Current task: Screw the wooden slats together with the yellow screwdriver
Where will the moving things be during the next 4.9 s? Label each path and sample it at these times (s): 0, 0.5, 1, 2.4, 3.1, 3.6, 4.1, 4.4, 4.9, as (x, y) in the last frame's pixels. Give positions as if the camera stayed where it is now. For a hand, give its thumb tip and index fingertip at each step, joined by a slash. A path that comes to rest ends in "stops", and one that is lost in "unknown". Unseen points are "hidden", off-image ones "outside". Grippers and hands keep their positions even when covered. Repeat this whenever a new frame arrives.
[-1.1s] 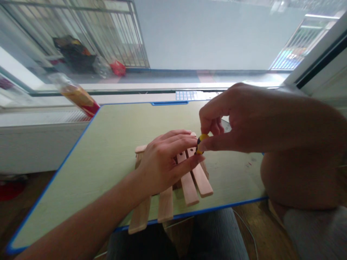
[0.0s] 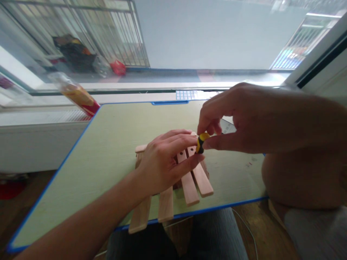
right hand: (211, 139)/(210, 145) (199, 143)/(218, 140) (193, 142)/(227, 141) (201, 141)/(221, 141) (212, 138)/(200, 144) (209, 138)/(213, 143) (200, 139)/(224, 140) (197, 146)/(212, 141) (208, 142)/(211, 145)

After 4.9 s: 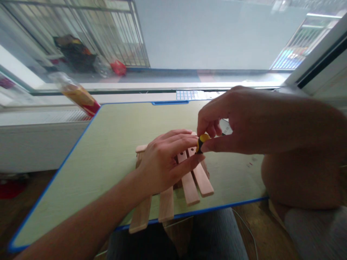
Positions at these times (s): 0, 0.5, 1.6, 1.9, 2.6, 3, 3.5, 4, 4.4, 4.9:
right hand: (208, 142)/(211, 145) (202, 142)/(222, 141) (209, 142)/(218, 144) (201, 141)/(222, 141) (204, 150)/(206, 141) (212, 139)/(212, 147) (205, 140)/(223, 142) (197, 143)/(226, 141) (215, 138)/(206, 148) (208, 140)/(219, 141)

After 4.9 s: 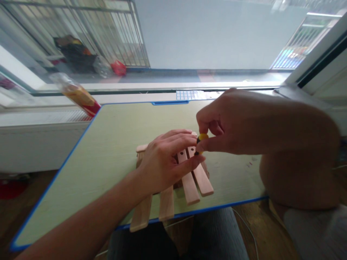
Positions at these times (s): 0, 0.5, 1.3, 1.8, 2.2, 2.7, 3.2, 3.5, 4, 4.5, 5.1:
yellow and black screwdriver: (201, 142) (202, 141) (203, 144) (203, 140) (202, 143) (202, 144) (198, 133) (200, 117) (194, 110) (204, 124) (213, 134)
left hand: (201, 159)/(204, 146) (200, 159)/(204, 151) (202, 161)/(204, 149) (200, 159)/(204, 153) (200, 158)/(202, 151) (202, 158)/(200, 150) (196, 150)/(201, 142) (197, 139)/(201, 129) (194, 135)/(200, 125) (201, 147)/(204, 140) (208, 160)/(206, 157)
right hand: (208, 140)/(219, 141) (199, 149)/(214, 142) (213, 138)/(223, 142) (200, 147)/(212, 141) (214, 137)/(218, 146) (212, 138)/(222, 141) (201, 142)/(194, 135) (202, 130)/(193, 114) (191, 130)/(187, 103) (201, 141)/(202, 122) (212, 153)/(208, 140)

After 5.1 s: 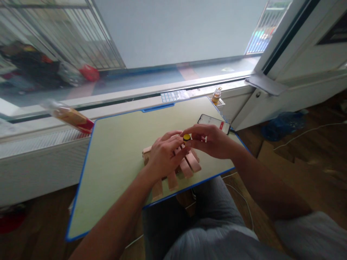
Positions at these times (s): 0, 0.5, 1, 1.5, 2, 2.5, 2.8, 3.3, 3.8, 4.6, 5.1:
yellow and black screwdriver: (187, 138) (188, 138) (190, 138) (187, 140) (190, 139) (190, 138) (191, 138) (189, 137) (179, 149) (122, 171) (120, 169)
left hand: (189, 149)/(188, 148) (189, 149)/(190, 147) (189, 150)/(191, 143) (190, 150)/(190, 142) (191, 150)/(190, 142) (190, 148)/(190, 141) (190, 149)/(190, 142) (188, 150)/(190, 142) (157, 156)/(164, 149) (126, 176)/(127, 161) (131, 172)/(129, 157)
right hand: (186, 146)/(185, 141) (187, 147)/(187, 142) (186, 148)/(190, 142) (187, 147)/(189, 140) (188, 148)/(191, 141) (187, 148)/(189, 140) (188, 147)/(190, 141) (188, 146)/(187, 140) (178, 152)/(178, 145) (121, 177)/(125, 165) (129, 168)/(118, 167)

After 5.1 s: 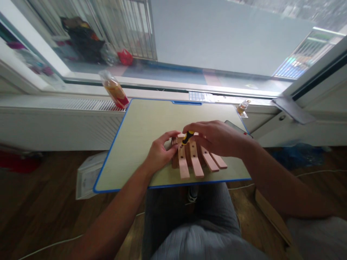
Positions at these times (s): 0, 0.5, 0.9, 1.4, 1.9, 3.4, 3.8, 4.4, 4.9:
right hand: (196, 138)/(184, 135) (197, 136)/(184, 141) (201, 133)/(188, 140) (201, 134)/(188, 135) (195, 133)/(186, 134) (195, 132)/(186, 131) (195, 136)/(186, 136) stops

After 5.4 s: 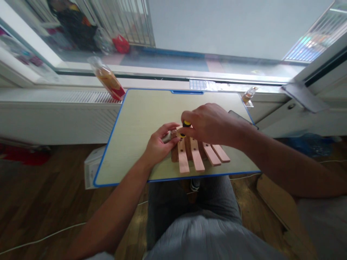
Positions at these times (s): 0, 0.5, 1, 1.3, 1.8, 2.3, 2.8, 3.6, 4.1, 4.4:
yellow and black screwdriver: (185, 128) (186, 128) (189, 127) (188, 127) (187, 129) (188, 130) (195, 131) (193, 139) stops
left hand: (180, 140)/(179, 126) (182, 140)/(178, 123) (188, 144)/(184, 127) (188, 138)/(186, 129) (188, 141)/(186, 128) (188, 141)/(188, 130) (185, 144)/(188, 130) (181, 146)/(186, 131) (182, 146)/(186, 133) (189, 155)/(188, 143)
right hand: (179, 129)/(188, 127) (189, 129)/(178, 123) (182, 125)/(189, 121) (177, 127)/(188, 124) (184, 131)/(189, 127) (187, 132)/(189, 128) (197, 133)/(192, 128) (196, 142)/(190, 137) (182, 144)/(189, 141) (180, 141)/(192, 140)

